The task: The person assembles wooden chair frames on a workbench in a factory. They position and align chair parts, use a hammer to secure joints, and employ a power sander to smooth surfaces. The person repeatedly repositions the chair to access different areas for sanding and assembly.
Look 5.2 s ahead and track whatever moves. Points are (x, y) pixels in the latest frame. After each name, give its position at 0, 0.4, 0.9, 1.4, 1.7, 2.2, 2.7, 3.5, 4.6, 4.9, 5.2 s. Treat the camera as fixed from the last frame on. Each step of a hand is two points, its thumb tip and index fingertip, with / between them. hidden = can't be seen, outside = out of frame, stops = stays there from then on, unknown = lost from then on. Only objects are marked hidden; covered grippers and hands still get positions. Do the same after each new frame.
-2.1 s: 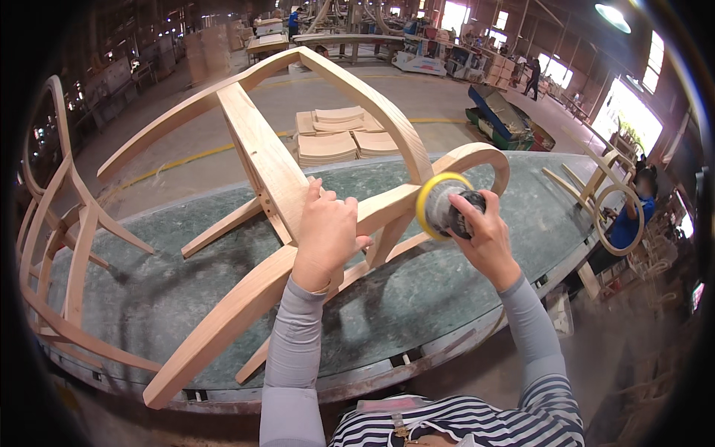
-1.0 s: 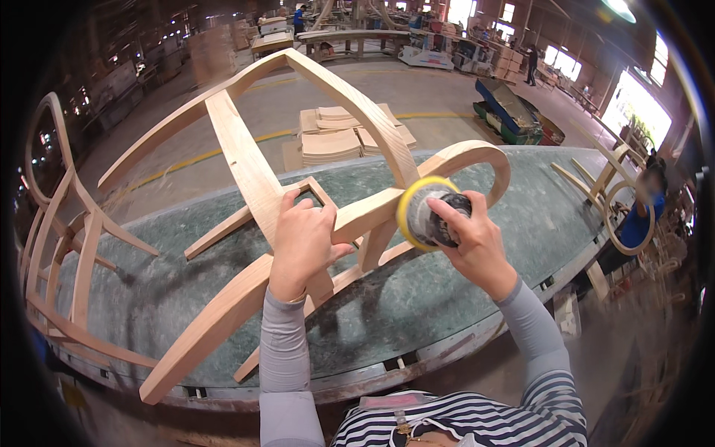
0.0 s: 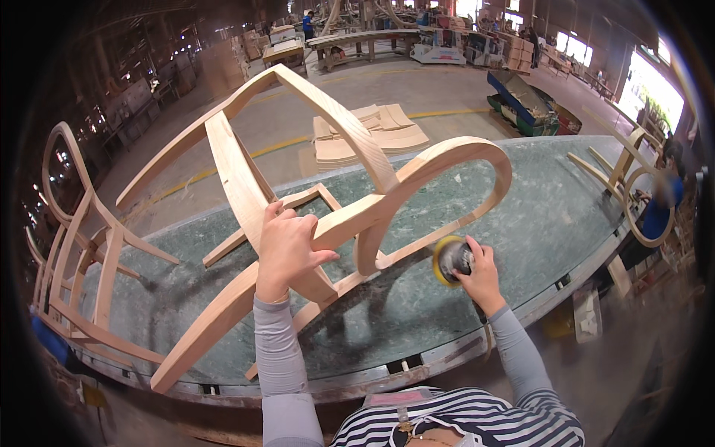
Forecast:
wooden armchair frame with oval back: (324, 223) (343, 211) (315, 233) stops
power sander with yellow pad: (454, 260) (482, 292) stops
metal chisel: hidden hidden hidden hidden hidden hidden outside (536, 372) (450, 214) stops
left hand: (333, 257)/(309, 236) (326, 243)/(302, 231) unknown
right hand: (457, 271)/(467, 237) (481, 290)/(493, 275) (466, 343)/(483, 332) outside unknown

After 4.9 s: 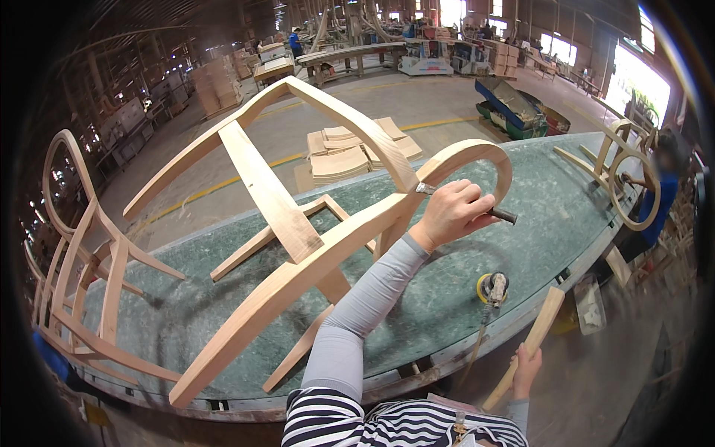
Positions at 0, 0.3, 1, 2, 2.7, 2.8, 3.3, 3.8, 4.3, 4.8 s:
metal chisel: (467, 203) (465, 206) (479, 222) (461, 207) (457, 219) (457, 220) (452, 222) stops
long wooden block: (527, 346) (522, 346) (514, 343) (506, 344) (501, 346) (500, 347) (506, 344) (514, 326) (482, 312) (488, 307)
left hand: (495, 222)/(488, 206) (492, 226)/(484, 210) (505, 243)/(502, 223) (490, 227)/(493, 209) (481, 245)/(486, 230) (481, 245)/(485, 229) (474, 250)/(482, 234) (468, 254)/(481, 238) stops
right hand: (522, 344)/(525, 345) (517, 344)/(520, 345) (508, 341)/(511, 340) (500, 342)/(503, 342) (493, 345)/(497, 343) (492, 345)/(497, 343) (498, 344)/(505, 339) (494, 340)/(510, 327) (460, 331)/(487, 317) (462, 324)/(489, 310)

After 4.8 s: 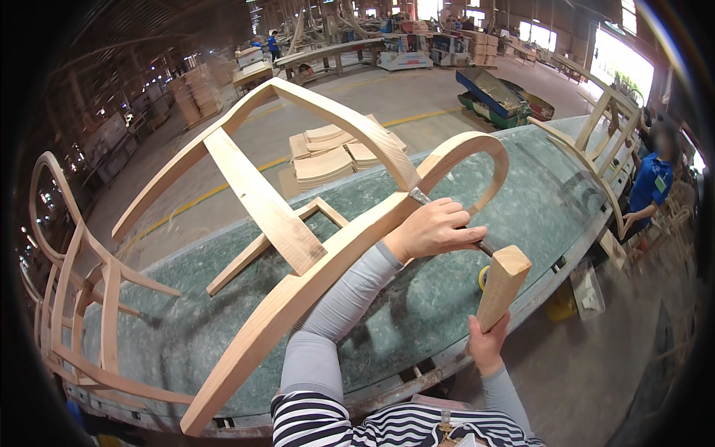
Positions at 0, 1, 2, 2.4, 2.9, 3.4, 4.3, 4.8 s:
metal chisel: (452, 222) (383, 225) (469, 222) (468, 216) (467, 212) (467, 212) (458, 223) (457, 225)
long wooden block: (495, 302) (509, 308) (514, 299) (517, 303) (513, 304) stops
left hand: (474, 252)/(482, 235) (400, 223)/(409, 180) (499, 227)/(478, 228) (502, 219)/(477, 220) (504, 214)/(476, 216) (505, 215)/(475, 216) (493, 225)/(466, 229) (491, 228)/(465, 231)
right hand: (470, 321)/(496, 305) (491, 323)/(509, 310) (500, 314)/(515, 298) (504, 315)/(518, 301) (500, 317)/(513, 304) stops

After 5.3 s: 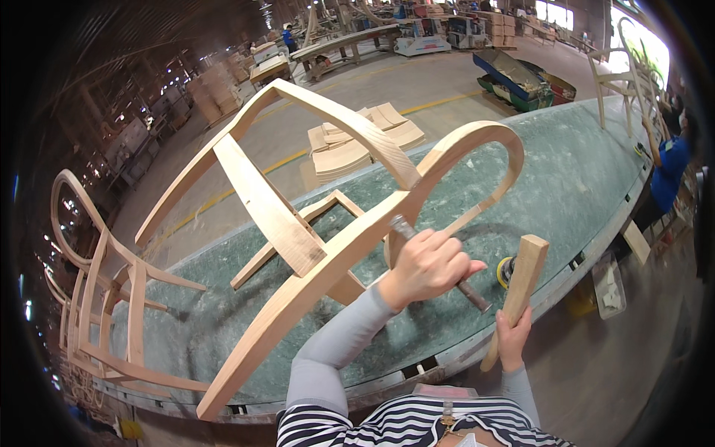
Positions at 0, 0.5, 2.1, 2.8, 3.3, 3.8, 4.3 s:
metal chisel: (441, 265) (381, 206) (376, 215) outside hidden hidden hidden
long wooden block: (515, 302) (508, 301) (506, 305) (406, 408) outside outside hidden
left hand: (475, 260)/(445, 263) (397, 208)/(421, 171) (401, 220)/(375, 203) outside unknown
right hand: (499, 314)/(514, 301) (495, 312)/(509, 299) (497, 312)/(503, 302) (425, 411)/(412, 403) outside unknown

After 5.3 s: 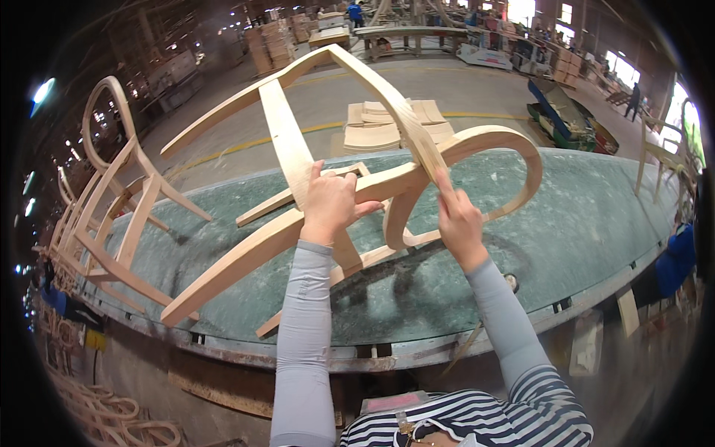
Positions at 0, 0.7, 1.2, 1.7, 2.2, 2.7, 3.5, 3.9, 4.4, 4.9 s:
small wooden sanding paddle: (433, 165) (446, 239) (423, 241) (423, 186) (482, 155) (416, 186) (460, 171) (385, 258) outside hidden
left hand: (382, 209)/(348, 189) (381, 208)/(350, 186) (375, 210)/(347, 187) (362, 213)/(347, 192) (360, 209)/(350, 190) (356, 209)/(347, 187) (360, 205)/(351, 189) (370, 289)/(346, 254) outside outside
right hand: (441, 204)/(439, 175) (448, 255)/(452, 231) (420, 256)/(427, 234) (415, 215)/(429, 193) (451, 190)/(467, 170) (416, 211)/(421, 194) (449, 194)/(459, 174) (392, 278)/(393, 255) (288, 442)/(278, 436) (308, 421)/(309, 411)

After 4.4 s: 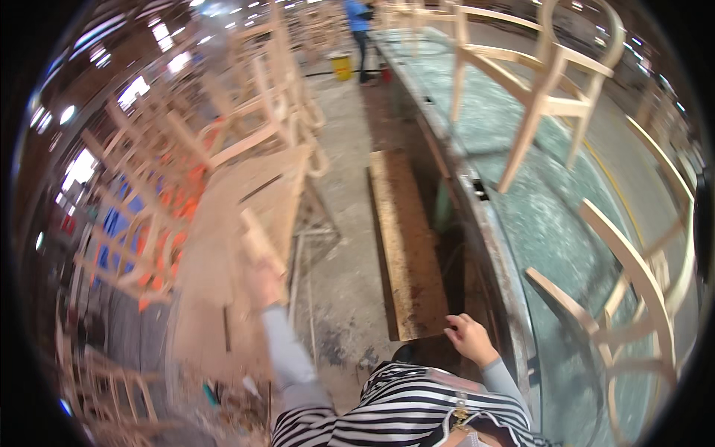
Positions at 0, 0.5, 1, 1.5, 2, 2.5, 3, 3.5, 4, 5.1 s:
wooden armchair frame with oval back: (637, 313) (637, 313) (637, 313) (645, 318) (640, 329) (636, 345) (675, 346) hidden (680, 321) (678, 338)
small wooden sanding paddle: (256, 257) hidden hidden hidden hidden hidden hidden hidden outside hidden
left hand: (270, 255)/(269, 263) (329, 227)/(323, 230) (401, 223)/(394, 219) (501, 249)/(493, 236) unknown
right hand: (449, 332)/(450, 320) (468, 342)/(476, 340) (589, 406)/(589, 406) unknown

